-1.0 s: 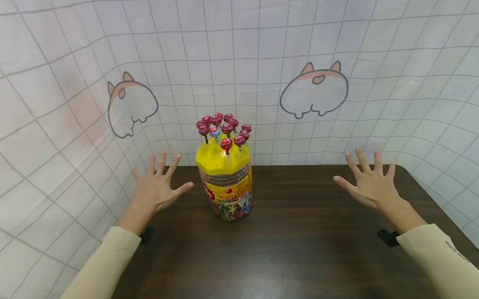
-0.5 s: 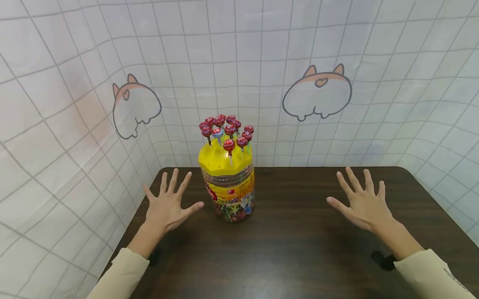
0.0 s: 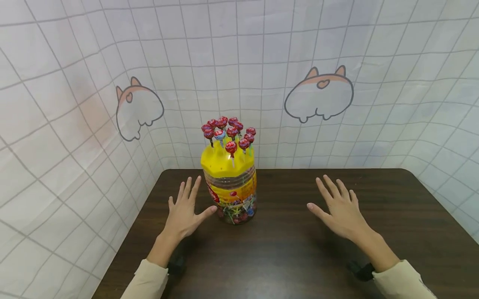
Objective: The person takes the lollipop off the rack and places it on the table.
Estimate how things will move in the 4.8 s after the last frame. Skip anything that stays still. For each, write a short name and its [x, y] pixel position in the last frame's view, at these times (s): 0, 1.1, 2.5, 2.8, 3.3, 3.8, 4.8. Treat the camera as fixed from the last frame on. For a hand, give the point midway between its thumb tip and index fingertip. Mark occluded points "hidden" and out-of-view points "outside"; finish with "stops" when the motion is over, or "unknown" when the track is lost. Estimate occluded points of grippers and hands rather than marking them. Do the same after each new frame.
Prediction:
dark red lollipop with green stick: [251, 131] [251, 131] [251, 131] [251, 131] [253, 126] [270, 138] [290, 169]
left hand: [208, 190] [217, 176] stops
right hand: [310, 189] [277, 150] [251, 135] [250, 135] [251, 129] [266, 139] [286, 169]

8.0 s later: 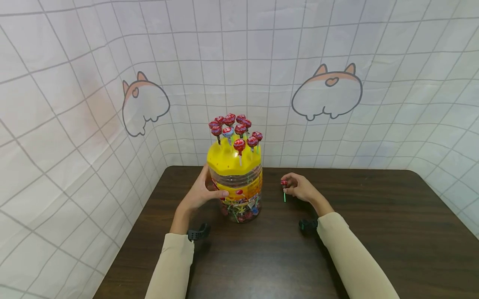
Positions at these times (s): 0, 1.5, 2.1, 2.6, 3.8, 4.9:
dark red lollipop with green stick: [257, 136] [257, 136] [257, 136] [257, 136] [265, 130] [283, 158]
right hand: [281, 183] [280, 185] [273, 162] [261, 140] [261, 133] [278, 159]

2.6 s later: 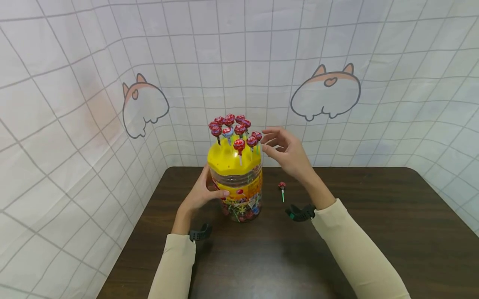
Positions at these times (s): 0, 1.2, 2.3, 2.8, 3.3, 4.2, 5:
dark red lollipop with green stick: [257, 136] [264, 130] [282, 158] [288, 163] [292, 166] [288, 183] [290, 186]
right hand: [261, 140] [261, 132] [278, 158] [284, 162] [287, 165] [285, 183] [286, 186]

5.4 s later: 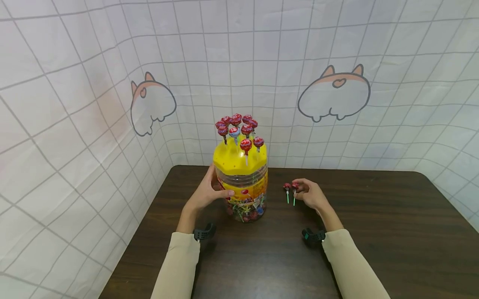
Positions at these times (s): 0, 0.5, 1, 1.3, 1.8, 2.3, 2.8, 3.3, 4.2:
right hand: [290, 187] [290, 186] [291, 186] [290, 188] [290, 188] [291, 185] [276, 155] [260, 146] [256, 138]

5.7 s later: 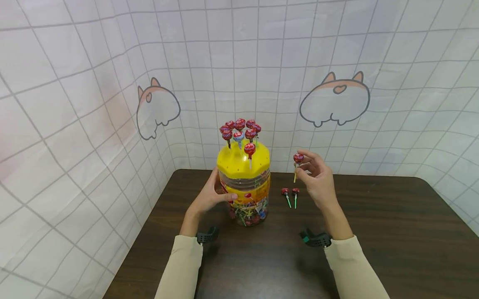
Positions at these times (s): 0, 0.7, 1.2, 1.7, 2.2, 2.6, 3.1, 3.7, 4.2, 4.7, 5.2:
dark red lollipop with yellow stick: [298, 159] [309, 161] [309, 167] [308, 176] [307, 182] [304, 187] [306, 188] [304, 189] stops
right hand: [293, 160] [303, 161] [305, 167] [304, 177] [302, 184] [301, 189] stops

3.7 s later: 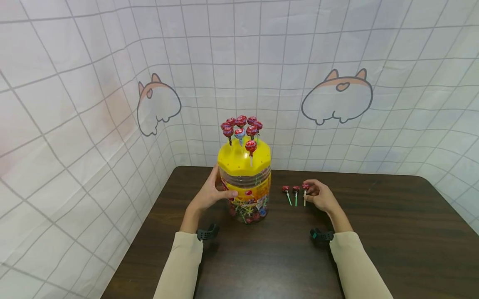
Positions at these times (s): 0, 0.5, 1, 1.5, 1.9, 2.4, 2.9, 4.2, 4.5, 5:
bright red lollipop with white stick: [251, 147] [251, 147] [251, 147] [251, 147] [251, 147] [251, 147] [251, 147] [251, 145] [256, 141] [267, 149]
right hand: [301, 188] [301, 189] [301, 190] [300, 191] [303, 188] [293, 170] [269, 153] [250, 148] [253, 144] [264, 152]

